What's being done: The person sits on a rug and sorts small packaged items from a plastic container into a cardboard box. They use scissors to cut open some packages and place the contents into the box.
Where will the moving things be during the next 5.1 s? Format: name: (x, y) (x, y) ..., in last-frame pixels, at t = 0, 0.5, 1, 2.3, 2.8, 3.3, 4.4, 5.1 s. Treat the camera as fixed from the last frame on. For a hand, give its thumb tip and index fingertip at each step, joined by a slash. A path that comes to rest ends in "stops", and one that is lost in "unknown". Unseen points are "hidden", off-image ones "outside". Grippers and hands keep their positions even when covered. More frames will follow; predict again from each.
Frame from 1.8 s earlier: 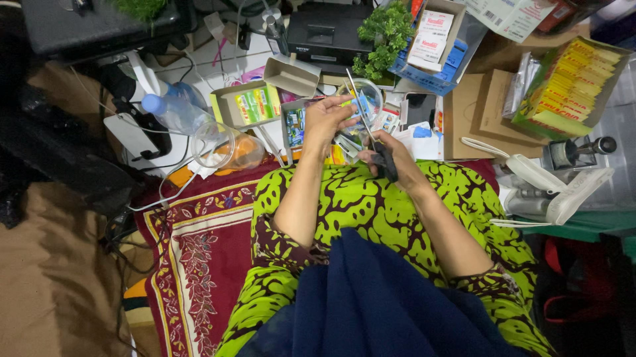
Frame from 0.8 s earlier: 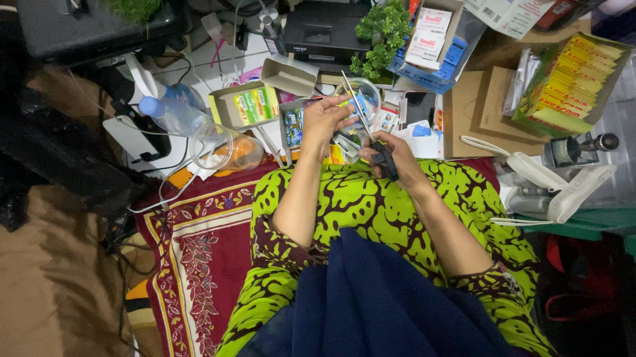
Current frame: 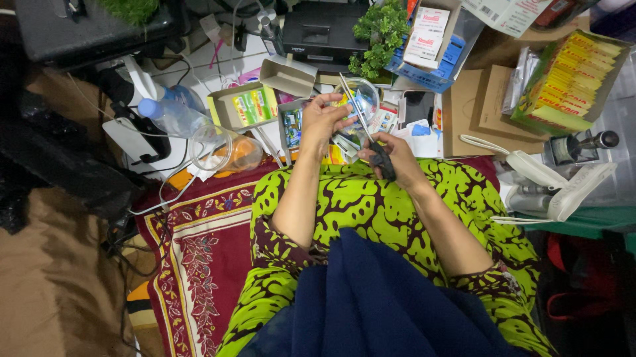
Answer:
right hand: (360, 154)/(363, 149) (361, 155)/(364, 150) (365, 146)/(367, 144) (363, 147)/(363, 142) (360, 149)/(363, 144) (362, 149)/(363, 146) (360, 149)/(364, 146) (370, 142)/(364, 141)

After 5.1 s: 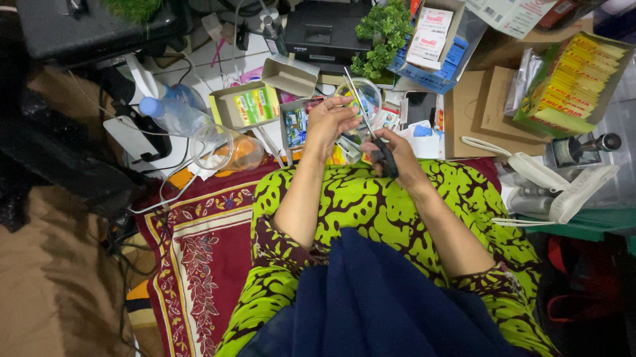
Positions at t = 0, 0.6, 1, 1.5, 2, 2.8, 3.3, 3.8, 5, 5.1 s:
black-handled scissors: (373, 135) (372, 135) (375, 135) (377, 131) (393, 110) (470, 140) (470, 135) (476, 124) stops
left hand: (353, 109)/(351, 100) (353, 108)/(351, 100) (353, 107)/(348, 96) (351, 104)/(347, 91) (394, 116)/(387, 103) (477, 145)/(479, 137) (472, 140)/(471, 137) (474, 130)/(477, 130) (484, 137)/(474, 126) (482, 140)/(477, 128)
right hand: (373, 142)/(367, 141) (363, 148)/(366, 145) (364, 145)/(366, 142) (368, 143)/(370, 128) (393, 136)/(402, 114) (468, 158)/(485, 149) (473, 145)/(481, 138) (475, 142)/(494, 135) (482, 136)/(483, 131) (482, 138)/(483, 130)

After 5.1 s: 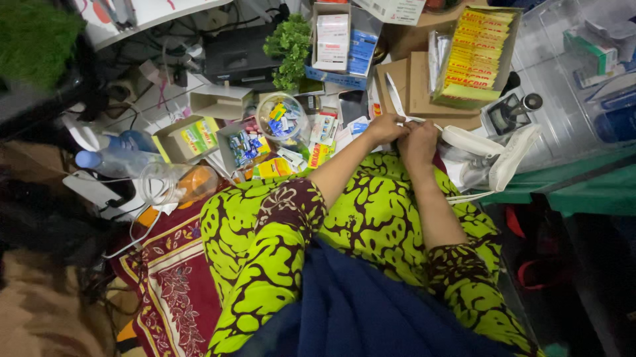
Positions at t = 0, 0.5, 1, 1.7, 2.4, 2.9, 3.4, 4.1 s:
black-handled scissors: (402, 116) (399, 119) (381, 124) stops
red pill blister pack: (254, 126) (254, 126) (254, 126) (254, 126) (256, 126) (255, 130) (247, 136) (232, 143)
left hand: (409, 133)/(405, 121) (357, 137)/(357, 122) (239, 134)/(237, 127) (211, 147)/(205, 147) (231, 135)/(234, 137) (232, 135)/(234, 140) (232, 140)/(230, 142) (220, 146)/(221, 148)
right hand: (406, 131)/(405, 124) (400, 130)/(407, 127) (297, 155)/(302, 145) (237, 162)/(232, 156) (237, 159)/(234, 134) (238, 149)/(239, 147) (230, 144)/(224, 140) (224, 141)/(219, 134)

